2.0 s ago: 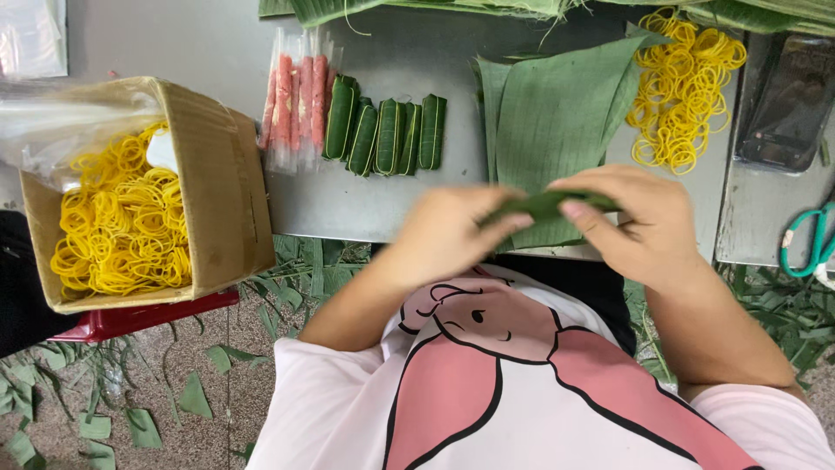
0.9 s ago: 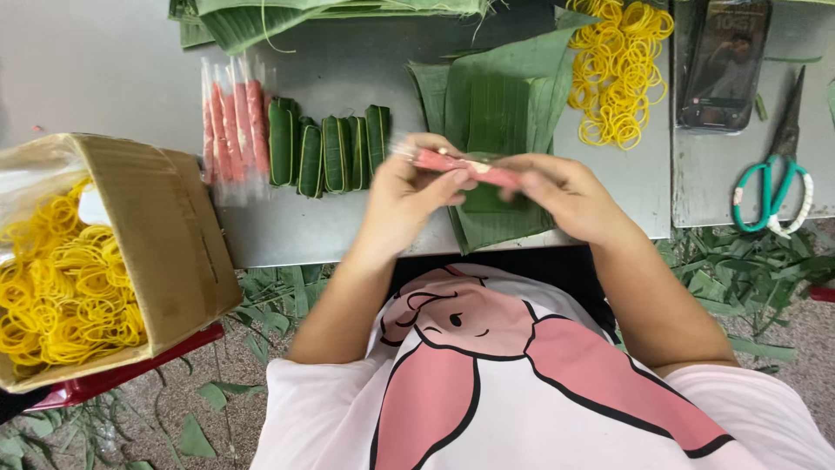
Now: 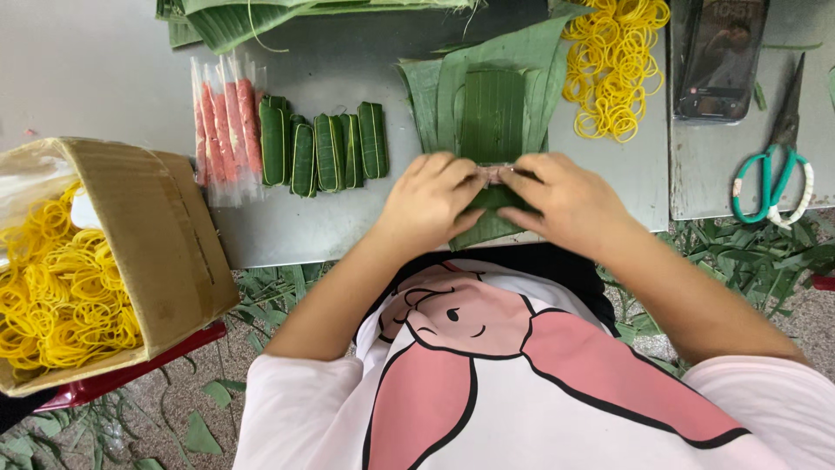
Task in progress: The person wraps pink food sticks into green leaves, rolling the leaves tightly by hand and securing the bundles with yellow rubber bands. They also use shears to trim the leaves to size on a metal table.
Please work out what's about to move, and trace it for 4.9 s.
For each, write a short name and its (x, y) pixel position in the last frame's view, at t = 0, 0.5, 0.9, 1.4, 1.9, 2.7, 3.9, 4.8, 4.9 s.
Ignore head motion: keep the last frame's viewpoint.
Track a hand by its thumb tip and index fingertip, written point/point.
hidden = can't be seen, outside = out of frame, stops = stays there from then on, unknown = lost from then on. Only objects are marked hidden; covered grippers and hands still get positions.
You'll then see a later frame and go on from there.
folded dark green banana leaf: (492, 137) (494, 126) (491, 111) (487, 97) (486, 171) (494, 167) hidden hidden hidden
banana leaf wrapper: (498, 117) (498, 117) (498, 117) (498, 117) (498, 125) (502, 120) (508, 100) (492, 75) (489, 77)
left hand: (476, 208)/(480, 180) (485, 175)/(481, 152) (479, 158)/(482, 135) (464, 218)/(476, 209) (445, 235)/(460, 222) (492, 193)/(492, 176) (488, 156)/(484, 134) (476, 113)/(470, 76) (478, 106)/(476, 66)
right hand: (508, 208)/(504, 177) (509, 175)/(505, 151) (507, 154)/(503, 130) (505, 124)/(500, 94) (505, 210)/(499, 168) (518, 201)/(508, 162) (506, 161)/(506, 132) (502, 109)/(492, 76) (499, 102)/(495, 64)

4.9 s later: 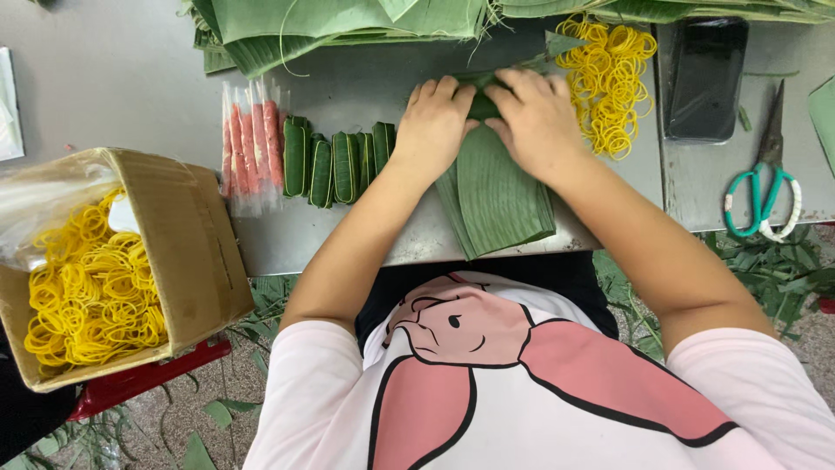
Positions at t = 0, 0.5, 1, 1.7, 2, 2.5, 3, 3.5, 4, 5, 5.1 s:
banana leaf wrapper: (484, 99) (513, 172) (531, 193) (531, 230) (522, 223) (545, 208) (557, 217) (541, 214) (519, 183) (425, 170) (452, 205)
yellow rubber band: hidden hidden hidden hidden hidden hidden hidden hidden (537, 161) (489, 205) (459, 210)
left hand: (475, 125)/(472, 88) (510, 191)/(517, 145) (511, 224)/(513, 146) (505, 232)/(532, 172) (495, 222)/(547, 198) (519, 247)/(549, 170) (538, 256)/(541, 177) (533, 261)/(519, 165) (506, 242)/(521, 142) (469, 214)/(415, 129) (502, 229)/(417, 157)
right hand: (494, 122)/(490, 87) (527, 184)/(533, 114) (522, 251)/(529, 165) (508, 244)/(505, 205) (507, 234)/(507, 206) (557, 186)/(537, 179) (569, 183)/(539, 180) (630, 110)/(628, 105) (556, 167)/(546, 170) (586, 257)/(541, 255) (596, 189)/(551, 173)

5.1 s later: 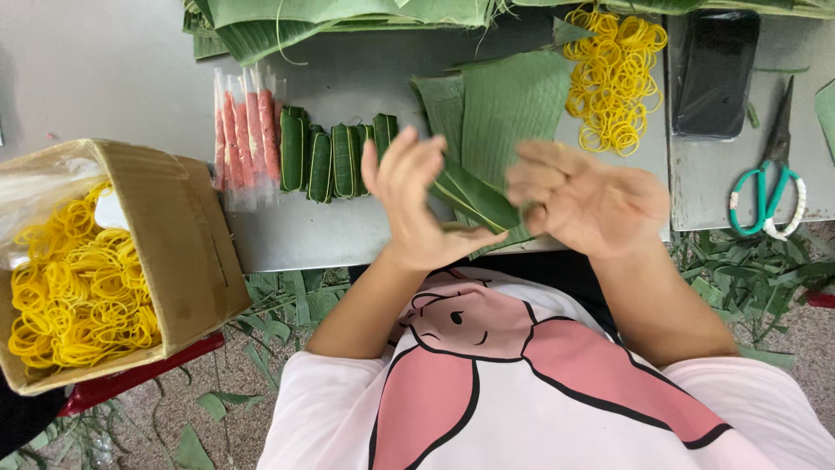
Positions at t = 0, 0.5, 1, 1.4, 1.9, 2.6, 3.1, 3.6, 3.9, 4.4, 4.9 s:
banana leaf wrapper: (470, 196) (491, 172) (441, 220) (379, 166) (376, 165) stops
yellow rubber band: (467, 202) (477, 179) (445, 220) (388, 166) hidden hidden hidden (381, 163) stops
long banana leaf piece: hidden hidden hidden (405, 8) (413, 120) (410, 116) (372, 100) (471, 190) (485, 208) (511, 161) (501, 139)
pink food stick in plastic wrap: (219, 141) (219, 141) (219, 141) (219, 141) (219, 141) (219, 141) (219, 141) (219, 141) (219, 141) (219, 141) (226, 113)
left hand: (510, 223)/(427, 146) (514, 228)/(473, 127) (447, 274)/(435, 161) (384, 208)/(370, 135) (417, 136)/(423, 117) (385, 113)/(403, 93) (403, 143)/(409, 111) (424, 140)/(480, 136) (487, 188)/(497, 173) (400, 169)/(405, 146) (238, 112)/(224, 122)
right hand: (609, 184)/(563, 167) (510, 217)/(492, 183) (470, 170)/(455, 174) outside/(458, 9) (490, 204)/(474, 190) (549, 197)/(522, 173) (688, 134)/(688, 112) (493, 284)/(465, 224) (495, 223)/(501, 178) (543, 179)/(537, 158) (501, 211)/(478, 193)

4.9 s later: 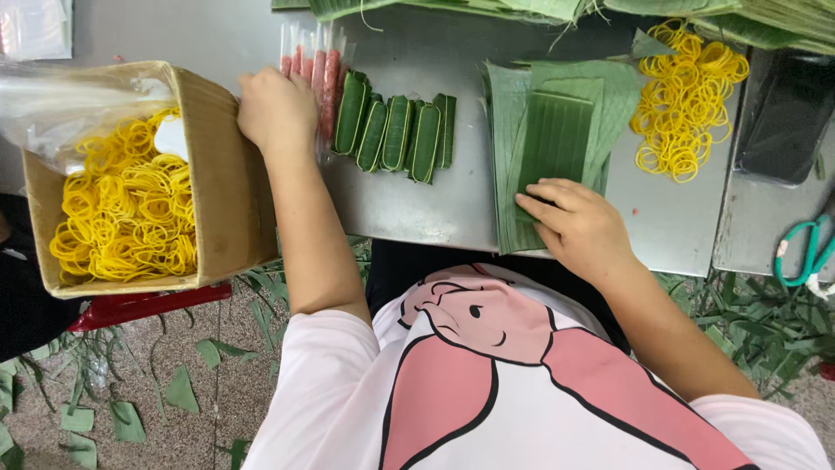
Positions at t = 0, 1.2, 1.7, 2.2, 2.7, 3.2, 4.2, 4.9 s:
long banana leaf piece: (553, 150) (553, 166) (557, 163) (552, 147) (552, 129) (551, 157) (554, 174) hidden
pink food stick in plastic wrap: (284, 76) (546, 207) (552, 205) (544, 193) (536, 181) (529, 169) hidden hidden
banana leaf wrapper: (587, 137) (587, 137) (587, 137) (587, 137) (587, 137) (601, 156) (597, 151) (602, 135)
left hand: (295, 78)/(279, 84) (517, 196)/(500, 204) (530, 229)/(539, 206) (531, 200)/(532, 180) (531, 160)/(537, 147) (502, 237)/(525, 226) (552, 183)/(551, 159) (553, 176)/(558, 159)
right hand: (540, 221)/(521, 199) (572, 210)/(582, 221) (562, 233)/(561, 207) (555, 206)/(558, 184) (566, 176)/(559, 153) (562, 196)/(561, 169) (562, 218)/(569, 192) (566, 192)/(574, 169)

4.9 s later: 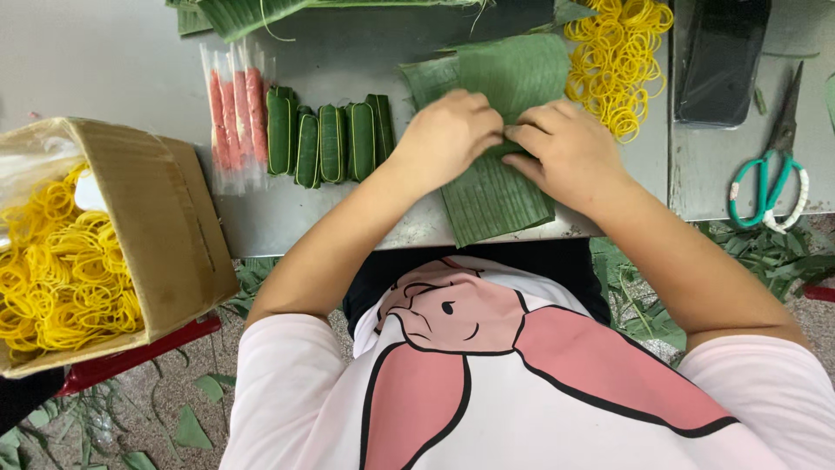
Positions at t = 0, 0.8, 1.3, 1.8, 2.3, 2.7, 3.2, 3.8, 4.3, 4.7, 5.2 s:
banana leaf wrapper: (509, 102) (492, 85) (480, 72) (482, 162) (498, 181) (506, 217) (510, 211) (542, 214) (537, 201) (521, 182) (477, 155)
yellow rubber band: hidden hidden hidden hidden hidden hidden hidden hidden (582, 120) (544, 142) (484, 159)
left hand: (493, 149)/(494, 131) (478, 120)/(472, 92) (490, 96)/(478, 50) (484, 166)/(494, 142) (506, 238)/(489, 120) (501, 211)/(518, 159) (508, 206)/(526, 161) (514, 247)/(542, 168) (535, 246)/(518, 144) (521, 240)/(511, 126) (496, 208)/(466, 102)
right hand: (509, 162)/(511, 137) (511, 120)/(499, 95) (512, 97)/(505, 54) (502, 232)/(500, 153) (514, 220)/(507, 152) (499, 225)/(497, 184) (508, 210)/(506, 177) (553, 176)/(545, 167) (585, 99)/(594, 88) (571, 139)/(573, 132) (519, 218)/(513, 212)

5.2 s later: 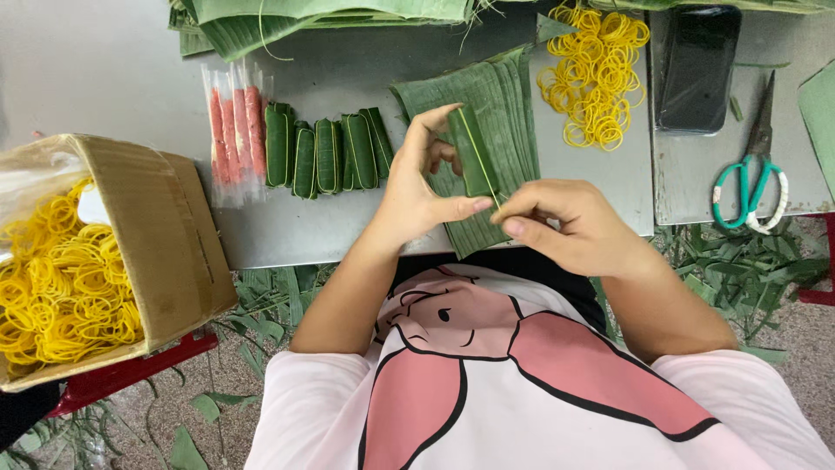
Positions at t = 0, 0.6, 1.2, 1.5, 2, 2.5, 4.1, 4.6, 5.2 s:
banana leaf wrapper: (474, 157) (437, 149) (495, 177) (453, 228) (312, 151) hidden hidden hidden hidden
yellow rubber band: (480, 163) (486, 189) (486, 184) (448, 228) (320, 147) hidden hidden hidden hidden
long banana leaf piece: hidden hidden hidden hidden hidden (302, 18) (81, 252) (136, 135) (209, 94)
narrow banana leaf strip: hidden hidden hidden hidden hidden hidden (110, 157) (428, 40) hidden
left hand: (492, 211)/(463, 109) (465, 185)/(410, 101) (520, 232)/(476, 126) (453, 292)/(457, 171) (325, 199)/(309, 141) (214, 125)/(271, 75) (100, 233)/(71, 199) (222, 124)/(247, 103) (191, 80)/(201, 52)
right hand: (515, 220)/(508, 215) (555, 233)/(508, 211) (523, 216)/(498, 168) (495, 176)/(473, 191) unknown

